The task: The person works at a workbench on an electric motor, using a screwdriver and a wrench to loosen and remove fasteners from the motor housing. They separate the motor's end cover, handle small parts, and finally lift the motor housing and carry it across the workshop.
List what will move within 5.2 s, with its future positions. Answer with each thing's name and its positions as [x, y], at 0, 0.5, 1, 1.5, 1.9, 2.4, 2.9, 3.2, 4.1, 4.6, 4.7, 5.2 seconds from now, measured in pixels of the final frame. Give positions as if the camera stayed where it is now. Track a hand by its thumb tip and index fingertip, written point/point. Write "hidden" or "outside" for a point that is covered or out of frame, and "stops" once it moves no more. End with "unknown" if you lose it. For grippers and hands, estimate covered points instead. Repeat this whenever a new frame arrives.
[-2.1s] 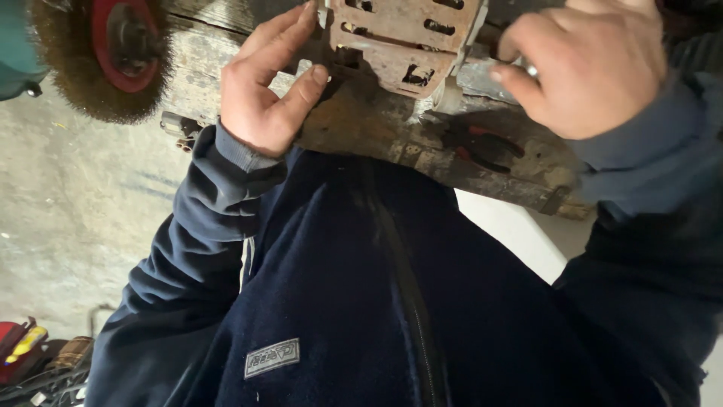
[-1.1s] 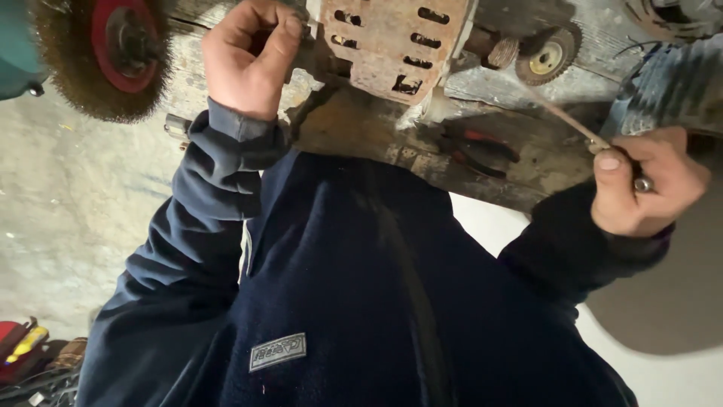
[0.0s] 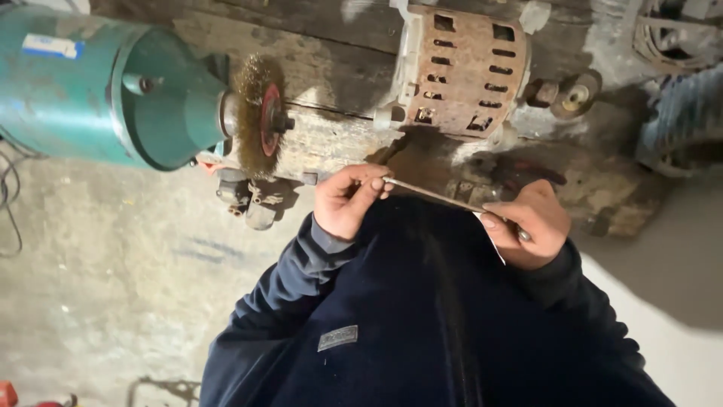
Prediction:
long thin bolt: [434, 196] [394, 209] [368, 218] [385, 239] [395, 235] [364, 235] [334, 230] [305, 233] hidden hidden hidden hidden
small metal socket wrench: [520, 233] [461, 260] hidden hidden hidden hidden [404, 228] [399, 227] [455, 226] [454, 189] [454, 183] [454, 154]
left hand: [378, 183]/[384, 174] [347, 192]/[346, 187] [323, 194]/[312, 196] [334, 230]/[337, 214] [337, 218]/[339, 212] [296, 231]/[296, 227] [265, 228]/[264, 224] [270, 233]/[269, 229] [113, 195]/[128, 177] unknown
right hand: [479, 212]/[492, 205] [436, 235]/[443, 234] [406, 244]/[414, 245] [428, 255]/[436, 249] [431, 251]/[443, 244] [425, 235]/[431, 236] [409, 234]/[405, 223] [406, 245]/[400, 239] [430, 214]/[433, 213] [461, 203]/[463, 188] [457, 202]/[457, 185] [462, 188]/[463, 168]

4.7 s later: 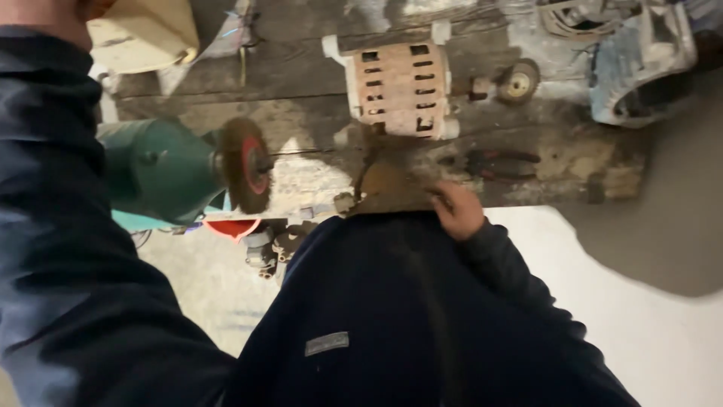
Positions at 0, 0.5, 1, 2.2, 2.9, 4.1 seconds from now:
rusty slotted electric motor: [395, 90] [395, 90] [390, 91] [389, 121] [393, 123] [369, 138]
small metal socket wrench: [415, 180] [414, 160] [414, 160] hidden hidden hidden
right hand: [432, 201]/[428, 187] [431, 187]/[425, 169] [479, 111]/[489, 85] [453, 95]/[456, 89] [462, 78]/[465, 71] [409, 138]/[415, 126]

